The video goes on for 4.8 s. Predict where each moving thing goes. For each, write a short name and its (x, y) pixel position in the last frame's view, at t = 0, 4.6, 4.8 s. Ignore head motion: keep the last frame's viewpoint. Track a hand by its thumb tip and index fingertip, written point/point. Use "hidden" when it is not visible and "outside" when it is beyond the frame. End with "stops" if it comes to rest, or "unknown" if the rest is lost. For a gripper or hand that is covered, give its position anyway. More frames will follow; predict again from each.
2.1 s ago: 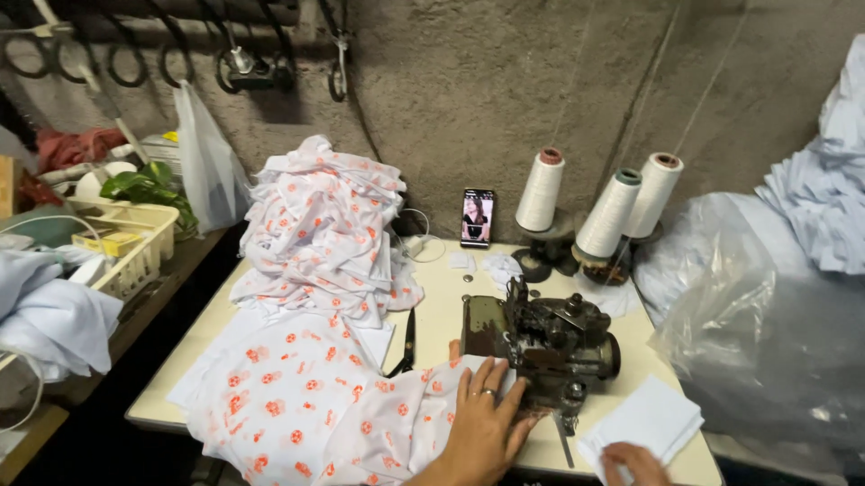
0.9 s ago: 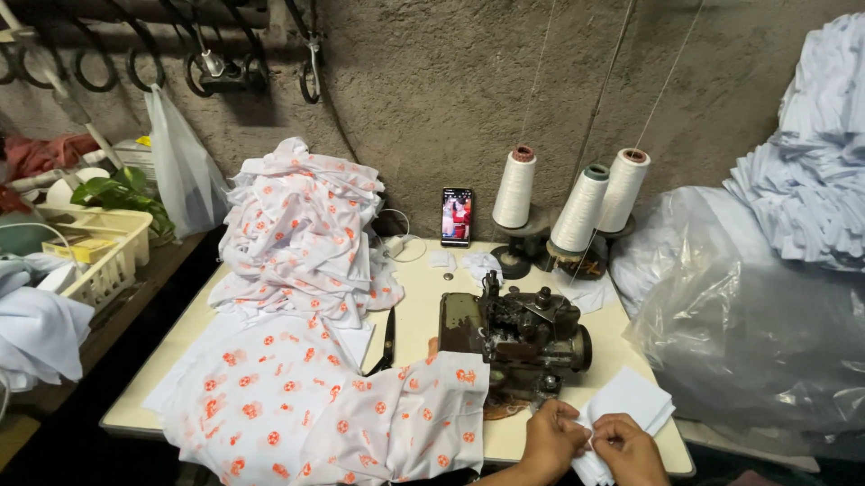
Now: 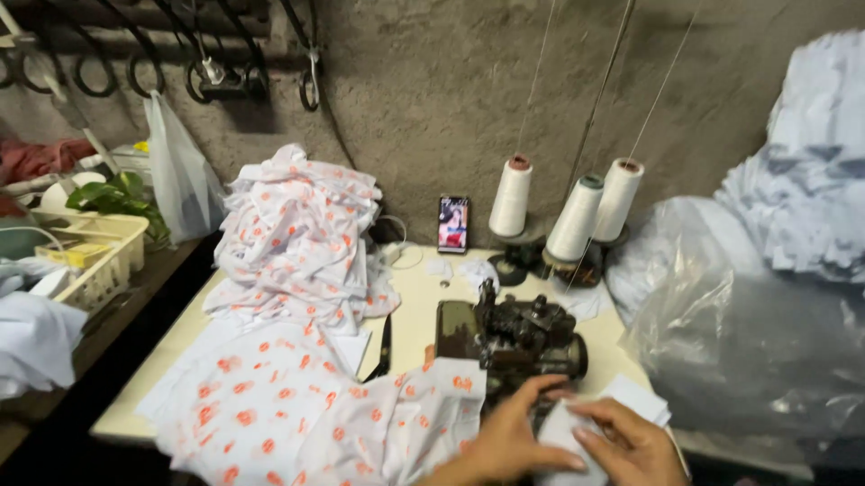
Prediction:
white fabric sleeve with orange print: (406, 421) (384, 410) (384, 410)
small white fabric cuff piece: (568, 443) (468, 410) (470, 406)
left hand: (578, 464)/(565, 378) (465, 401)/(476, 378) (452, 407)/(477, 385)
right hand: (577, 435)/(565, 410) (483, 441)/(478, 427) (492, 407)/(481, 394)

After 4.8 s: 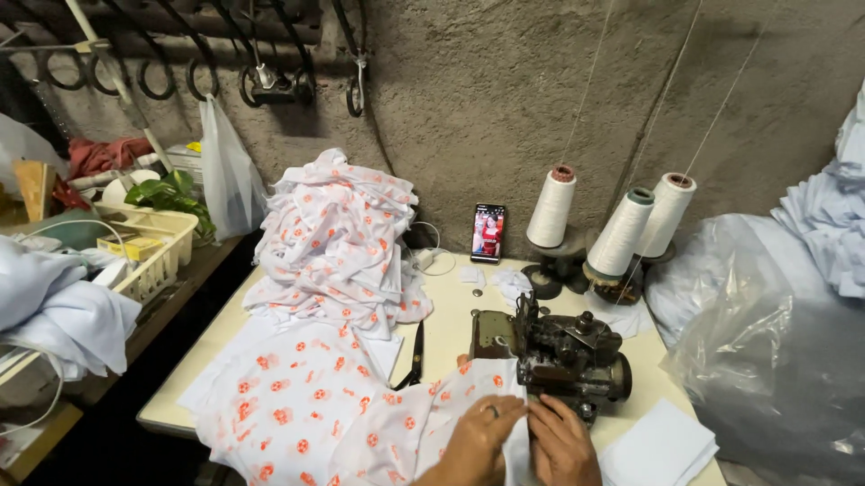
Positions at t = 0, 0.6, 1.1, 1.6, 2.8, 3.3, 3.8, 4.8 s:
white fabric sleeve with orange print: (426, 425) (433, 415) (430, 409) (430, 399) (406, 415) (425, 456) (507, 481) hidden
small white fabric cuff piece: (516, 429) (513, 410) (511, 382) (507, 361) (493, 351) (521, 424) (528, 446) (500, 484)
left hand: (498, 428)/(526, 408) (504, 428)/(527, 406) (501, 419)/(528, 406) (512, 409)/(528, 399) (490, 345)/(473, 316) (517, 437)/(506, 419) (511, 449)/(501, 427) outside
right hand: (539, 432)/(528, 417) (544, 430)/(529, 414) (542, 430)/(529, 418) (541, 429)/(529, 420) (515, 438)/(506, 421) (534, 415)/(529, 416) (526, 475)/(548, 412) (521, 474)/(507, 453)

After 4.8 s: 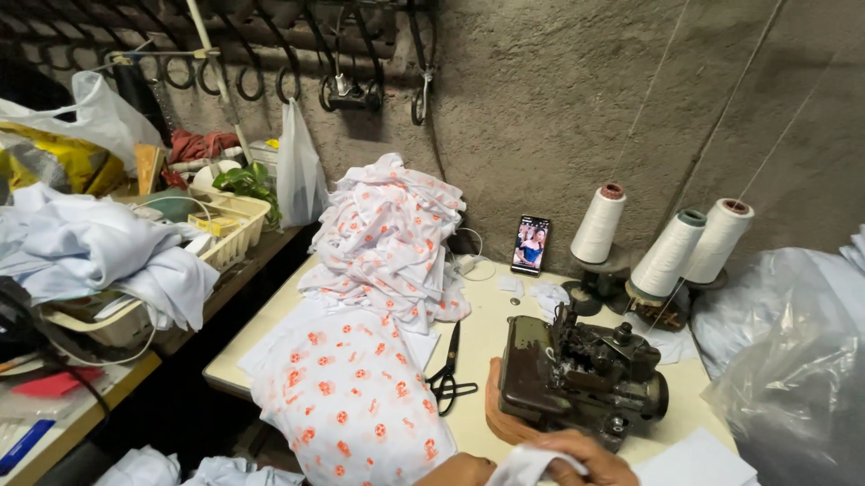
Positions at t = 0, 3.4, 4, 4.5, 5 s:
white fabric panel with orange print: (349, 398) (366, 396) (374, 371) (362, 385) (356, 399)
left hand: outside/(498, 476) (370, 346)/(369, 342) (391, 303)/(375, 304) (384, 313)/(384, 313) (359, 329)/(363, 328)
right hand: (551, 458)/(539, 437) (404, 434)/(406, 420) (420, 381)/(421, 386) (412, 421)/(412, 407) (414, 456)/(418, 447)

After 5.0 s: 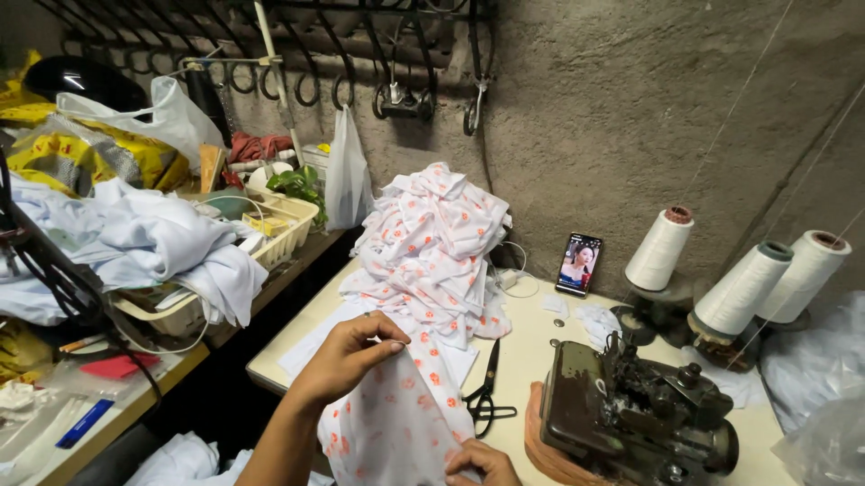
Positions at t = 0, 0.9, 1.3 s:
white fabric panel with orange print: (395, 418) (419, 448) (416, 455)
left hand: (401, 345)/(404, 344) (420, 368)/(438, 356) (379, 352)/(382, 343)
right hand: (445, 479)/(450, 470) outside outside/(522, 475)

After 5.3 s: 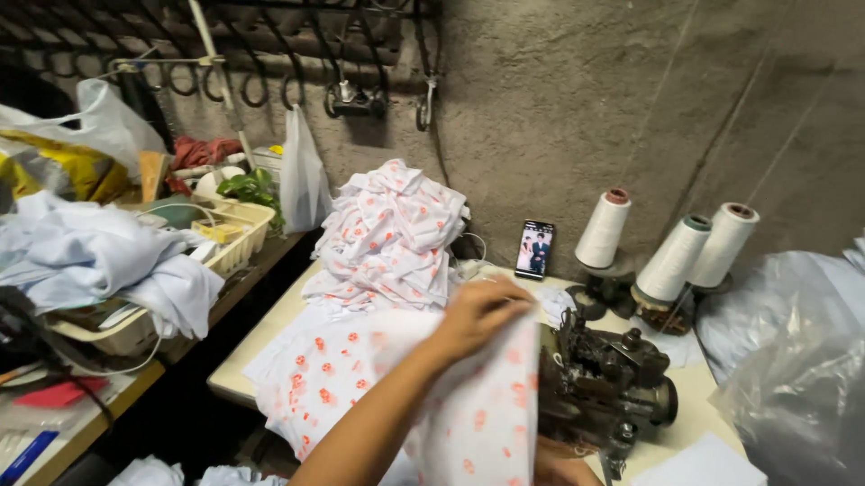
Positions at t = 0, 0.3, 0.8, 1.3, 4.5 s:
white fabric panel with orange print: (476, 402) (502, 430) (506, 441) (507, 447) (521, 424)
left hand: (526, 310)/(528, 309) (554, 360)/(554, 361) (556, 378)/(553, 378) (557, 381)/(559, 382) (549, 329)/(543, 315)
right hand: (528, 479)/(509, 425) (526, 460)/(517, 441) unknown

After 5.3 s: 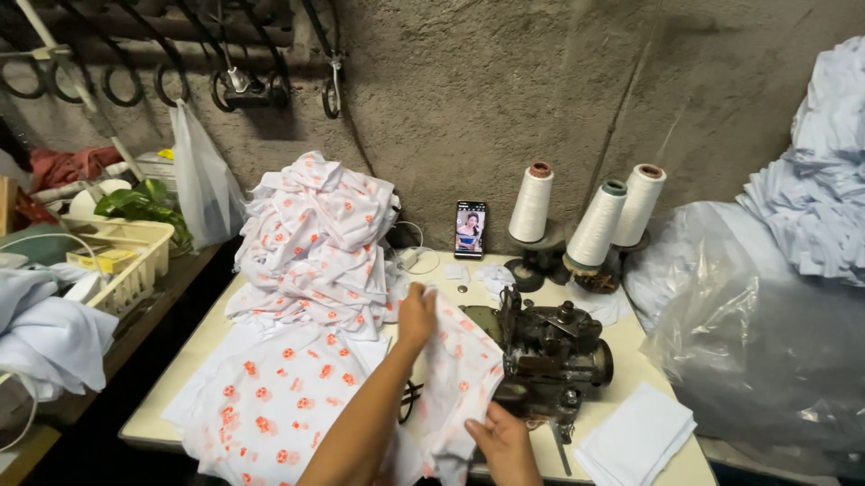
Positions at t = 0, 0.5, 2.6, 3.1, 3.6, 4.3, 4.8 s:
white fabric panel with orange print: (453, 378) (443, 425) (405, 422) (324, 458) (330, 459) (307, 469) (313, 457)
left hand: (432, 292)/(429, 295) (384, 384)/(387, 391) (314, 306)/(311, 321) (249, 395)/(237, 400) (330, 385)/(324, 380) (297, 408)/(296, 409) (314, 383)/(315, 390)
right hand: (468, 426)/(465, 402) (499, 455)/(492, 434) (559, 457)/(562, 445) unknown

